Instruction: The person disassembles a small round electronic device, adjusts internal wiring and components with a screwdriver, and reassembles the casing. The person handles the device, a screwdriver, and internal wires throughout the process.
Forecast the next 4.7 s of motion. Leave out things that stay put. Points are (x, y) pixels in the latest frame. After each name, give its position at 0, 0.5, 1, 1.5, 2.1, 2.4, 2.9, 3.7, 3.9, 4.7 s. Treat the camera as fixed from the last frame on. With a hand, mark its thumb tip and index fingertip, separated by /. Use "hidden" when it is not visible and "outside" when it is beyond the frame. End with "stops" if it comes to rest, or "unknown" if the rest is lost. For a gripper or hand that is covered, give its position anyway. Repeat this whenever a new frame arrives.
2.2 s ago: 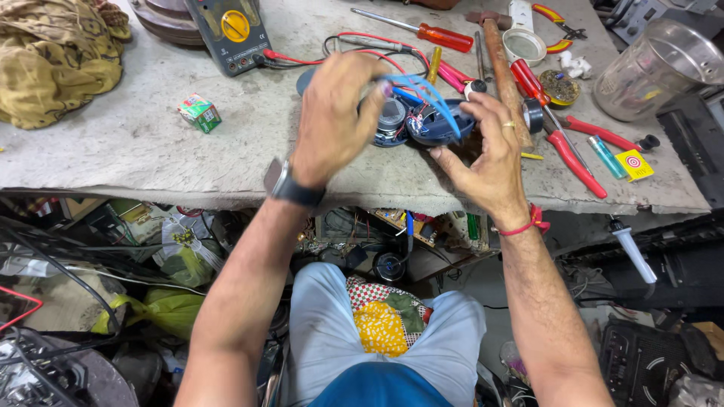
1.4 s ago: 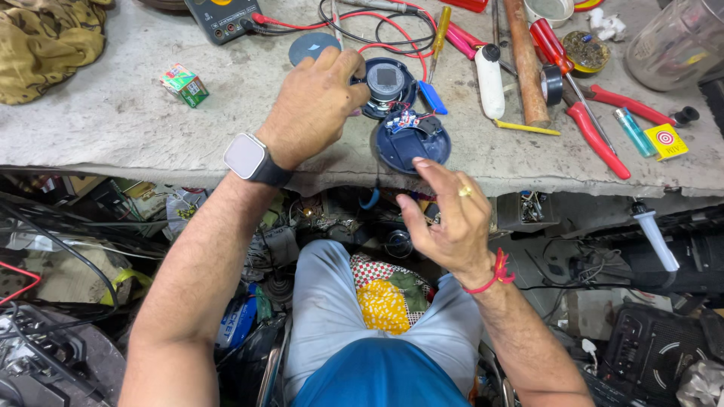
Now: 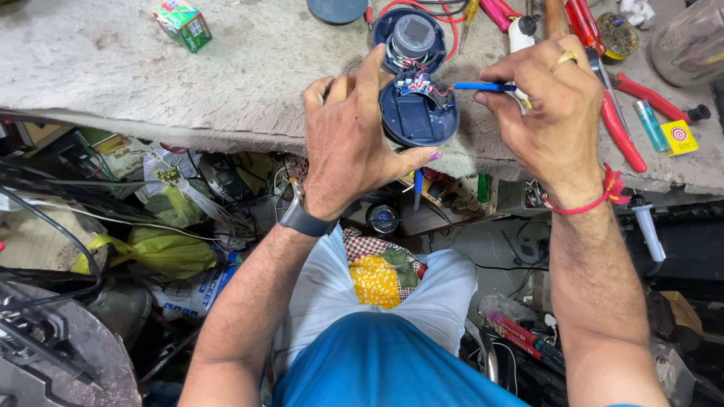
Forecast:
flat blue battery pack: (482, 87) (427, 117) (422, 111) (416, 107) (425, 106) (425, 115) (423, 121) (414, 111) (412, 113) (418, 118)
left hand: (431, 154)/(374, 47) (428, 156)/(375, 42) (434, 157)/(382, 49) (433, 155)/(383, 52) (428, 157)/(382, 56) (435, 156)/(382, 53) (436, 150)/(394, 69) (436, 154)/(395, 65) stops
right hand: (484, 97)/(496, 84) (444, 133)/(430, 122) (444, 129)/(444, 127) (447, 124)/(442, 121) (455, 115)/(437, 95) (445, 135)/(436, 95) (436, 142)/(440, 126) (422, 130)/(424, 115) (430, 130)/(420, 115) (437, 137)/(429, 124)

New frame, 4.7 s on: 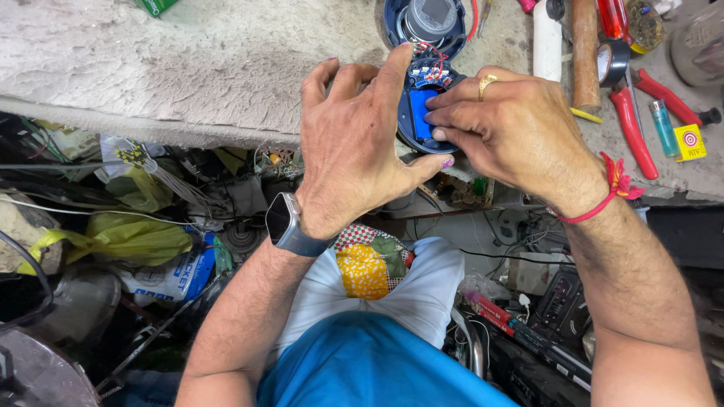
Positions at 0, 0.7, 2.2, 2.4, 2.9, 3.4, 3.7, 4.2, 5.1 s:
left hand: (441, 160)/(404, 45) (453, 160)/(424, 56) (437, 167)/(429, 110) (435, 168)/(430, 110) (435, 165)/(426, 110) (436, 165)/(427, 111) (428, 168)/(425, 114) (419, 156)/(430, 108) (426, 164)/(429, 109)
right hand: (442, 136)/(434, 121) (451, 125)/(487, 79) (451, 93)/(473, 70) (450, 94)/(479, 75) (452, 106)/(480, 73) (418, 182)/(441, 100) (429, 170)/(449, 100) (412, 151)/(449, 94) (427, 161)/(451, 101)

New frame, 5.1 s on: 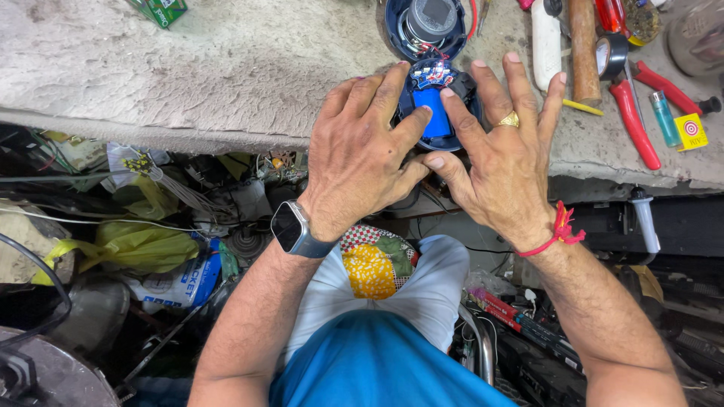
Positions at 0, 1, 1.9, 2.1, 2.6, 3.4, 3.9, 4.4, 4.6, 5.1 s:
yellow-handled screwdriver: (485, 10) (485, 10) (485, 10) (485, 10) outside (543, 190) (484, 159) (475, 151) stops
left hand: (423, 161)/(423, 107) (431, 167)/(424, 110) (433, 159)/(427, 107) (438, 159)/(427, 107) (424, 173)/(431, 102) (428, 164)/(434, 89) stops
right hand: (424, 158)/(446, 98) (395, 182)/(449, 97) (396, 168)/(447, 99) (481, 109)/(499, 82) outside (512, 174)/(552, 171) (465, 148)/(483, 146) (456, 133)/(475, 135) stops

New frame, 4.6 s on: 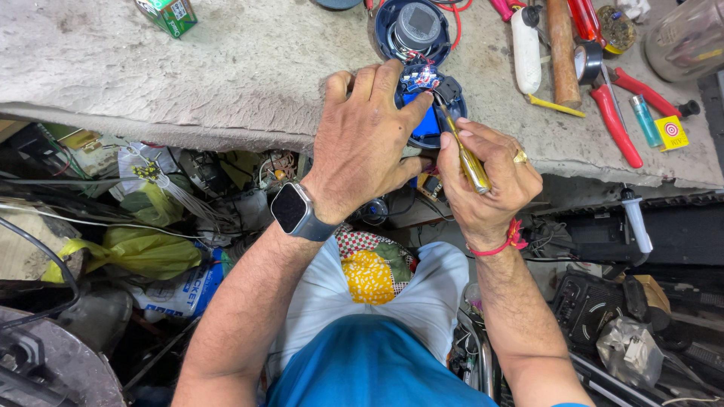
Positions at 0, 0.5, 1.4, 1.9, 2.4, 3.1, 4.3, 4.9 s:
yellow-handled screwdriver: (465, 151) (462, 152) (472, 147) (473, 150) (468, 153) (477, 147) (480, 145) (486, 137)
right hand: (448, 136)/(463, 138) (446, 137)/(462, 141) (453, 137)/(474, 135) (455, 138)/(475, 139) (446, 149)/(468, 139) (462, 143)/(477, 132) (465, 140)/(477, 131) (470, 135)/(483, 124)

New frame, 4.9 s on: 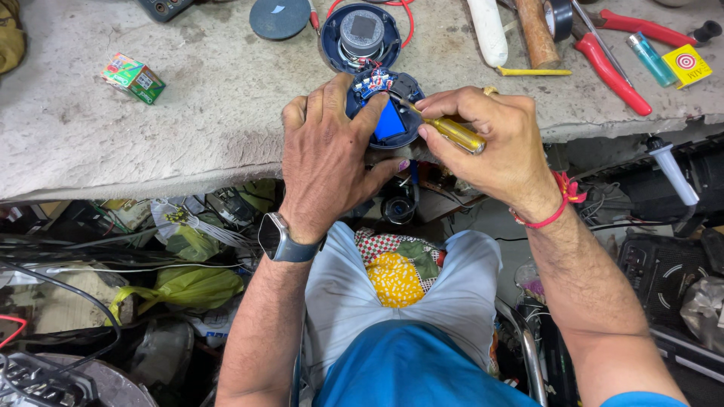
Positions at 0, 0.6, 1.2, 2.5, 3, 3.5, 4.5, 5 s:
yellow-handled screwdriver: (441, 125) (438, 135) (431, 143) (440, 140) (445, 132) (446, 127) (441, 134) (473, 125)
left hand: (403, 171)/(385, 92) (402, 171)/(385, 94) (401, 170)/(385, 95) (403, 171)/(389, 97) (403, 174)/(387, 98) (406, 174)/(386, 97) (400, 173)/(374, 100) (404, 175)/(369, 88)
right hand: (424, 128)/(431, 115) (421, 135)/(425, 123) (420, 140)/(420, 130) (427, 145)/(427, 134) (429, 132)/(435, 121) (428, 128)/(437, 114) (426, 132)/(432, 119) (454, 116)/(469, 106)

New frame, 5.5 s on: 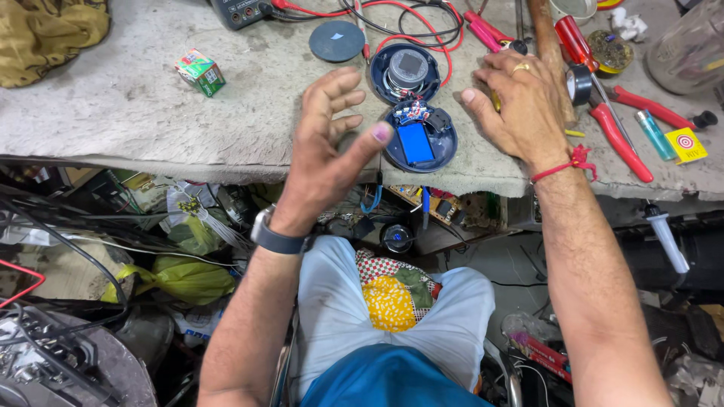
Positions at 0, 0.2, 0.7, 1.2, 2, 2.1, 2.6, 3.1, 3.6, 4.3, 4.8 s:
blue speaker shell with circuit board and strap: (419, 137) (419, 137) (419, 137) (419, 137) (448, 37) (437, 35) (415, 49) (414, 51) (410, 56) (402, 65) (419, 51)
yellow-handled screwdriver: (494, 96) (466, 93) stops
left hand: (386, 130)/(356, 72) (348, 89)/(340, 70) (388, 66)/(395, 48) (394, 107)/(403, 54) (400, 110)/(408, 59) (404, 99)/(406, 54) (397, 62)/(383, 63) (371, 32)/(358, 39) (371, 63)/(354, 34) (359, 97)/(348, 88) (398, 124)/(367, 83)
right hand: (464, 96)/(481, 76) (479, 105)/(491, 72) (476, 128)/(499, 102) (430, 153)/(462, 101) (484, 5)/(472, 26) outside/(455, 15) (419, 108)/(407, 13) (426, 101)/(416, 15) (431, 104)/(409, 17) (407, 121)/(399, 10) (424, 101)/(410, 8)

